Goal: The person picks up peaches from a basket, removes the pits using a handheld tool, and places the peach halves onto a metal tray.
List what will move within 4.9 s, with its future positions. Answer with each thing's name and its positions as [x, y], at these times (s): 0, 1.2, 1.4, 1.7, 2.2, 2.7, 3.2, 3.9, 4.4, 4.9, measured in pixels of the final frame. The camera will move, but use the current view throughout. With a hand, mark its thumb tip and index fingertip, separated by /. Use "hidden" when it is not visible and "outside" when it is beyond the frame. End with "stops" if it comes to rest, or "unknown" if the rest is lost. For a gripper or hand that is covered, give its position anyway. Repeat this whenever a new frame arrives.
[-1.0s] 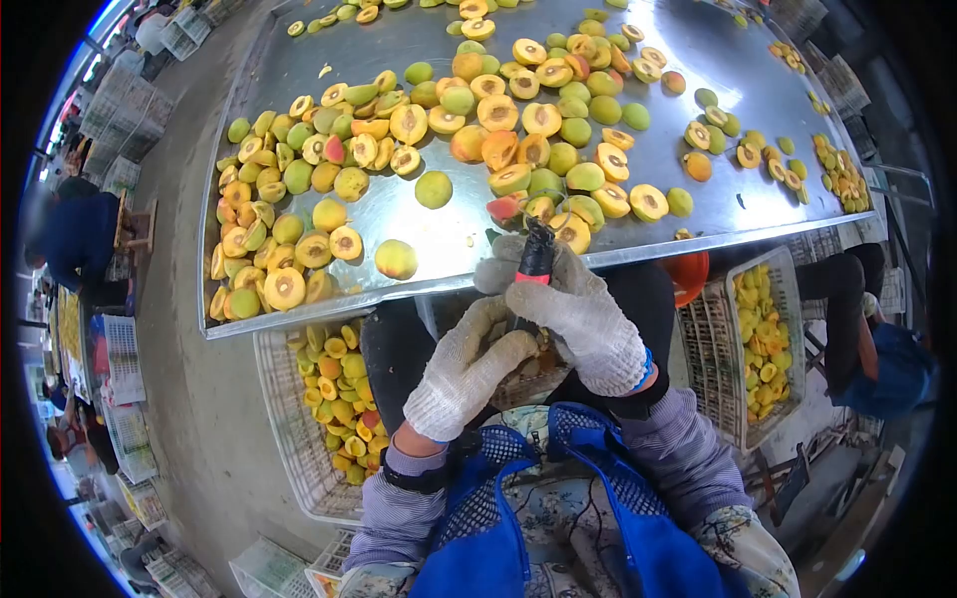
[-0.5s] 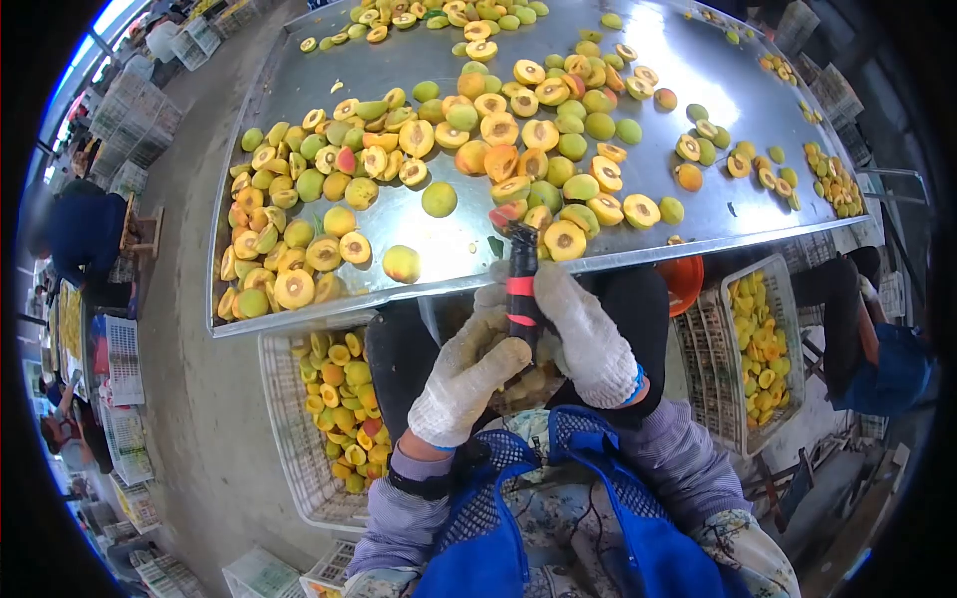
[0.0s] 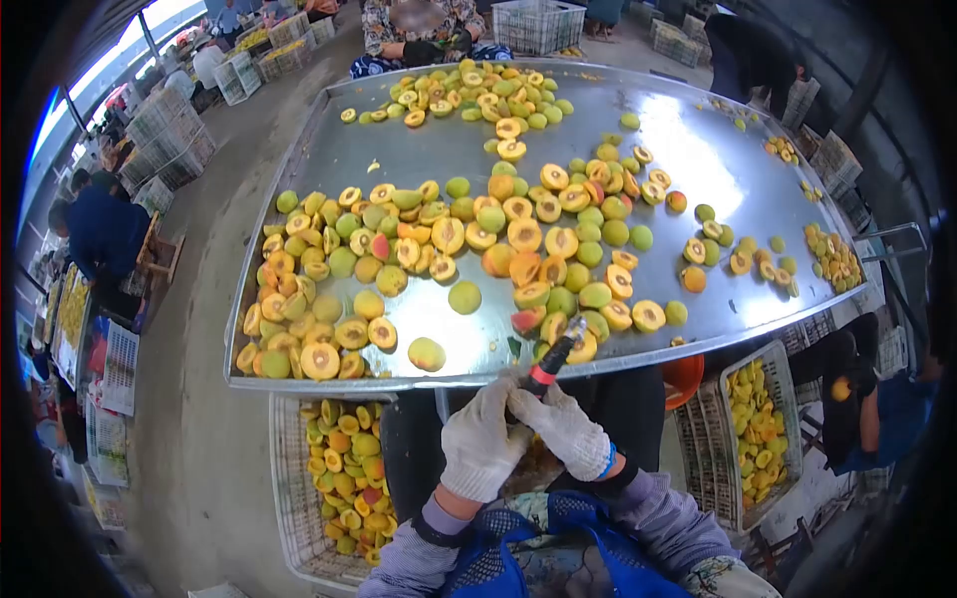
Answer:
black pitting tool with red bands: [549, 366] [505, 307] [501, 298] [493, 292] [493, 293] [489, 279] [447, 186] [426, 176] [411, 154] [413, 153]
left hand: [528, 420]/[510, 381] [466, 282]/[465, 278] [465, 283]/[465, 279] [469, 280]/[467, 275] [472, 280]/[469, 275] [462, 272]/[464, 267] [453, 267]/[455, 260] [450, 265]/[453, 261] [448, 267]/[451, 262] [453, 272]/[454, 268]
right hand: [514, 399]/[510, 383] [499, 342]/[507, 344] [498, 336]/[504, 342] [494, 329]/[500, 336] [496, 331]/[500, 337] [497, 321]/[496, 332] [471, 210]/[467, 230] [440, 180]/[439, 194] [426, 179]/[430, 180] [431, 167]/[440, 166]

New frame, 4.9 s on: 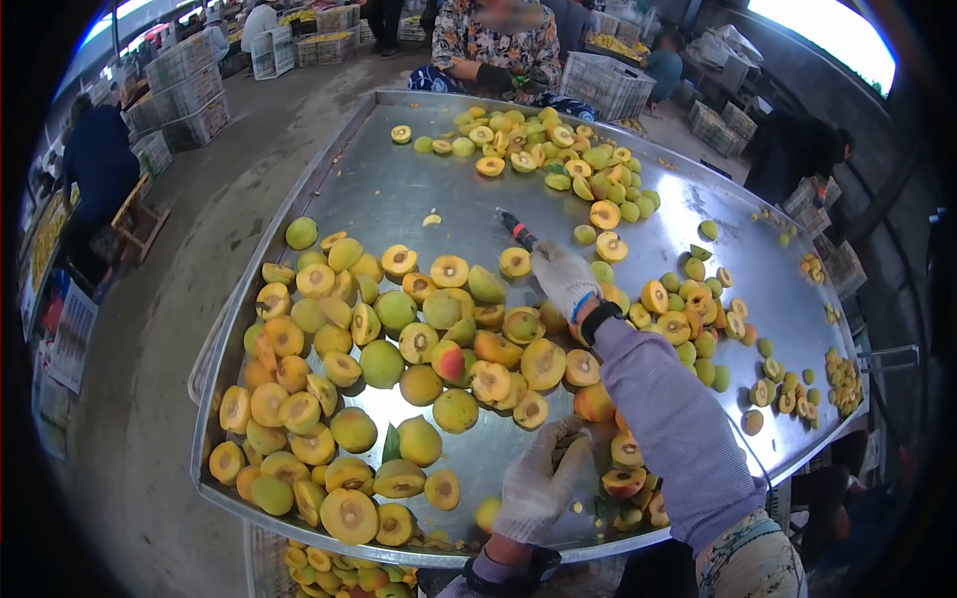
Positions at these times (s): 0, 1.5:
black pitting tool with red bands: [520, 233] [507, 214]
left hand: [582, 445]/[568, 426] [544, 427]/[535, 414]
right hand: [534, 257]/[538, 255] [532, 281]/[536, 272]

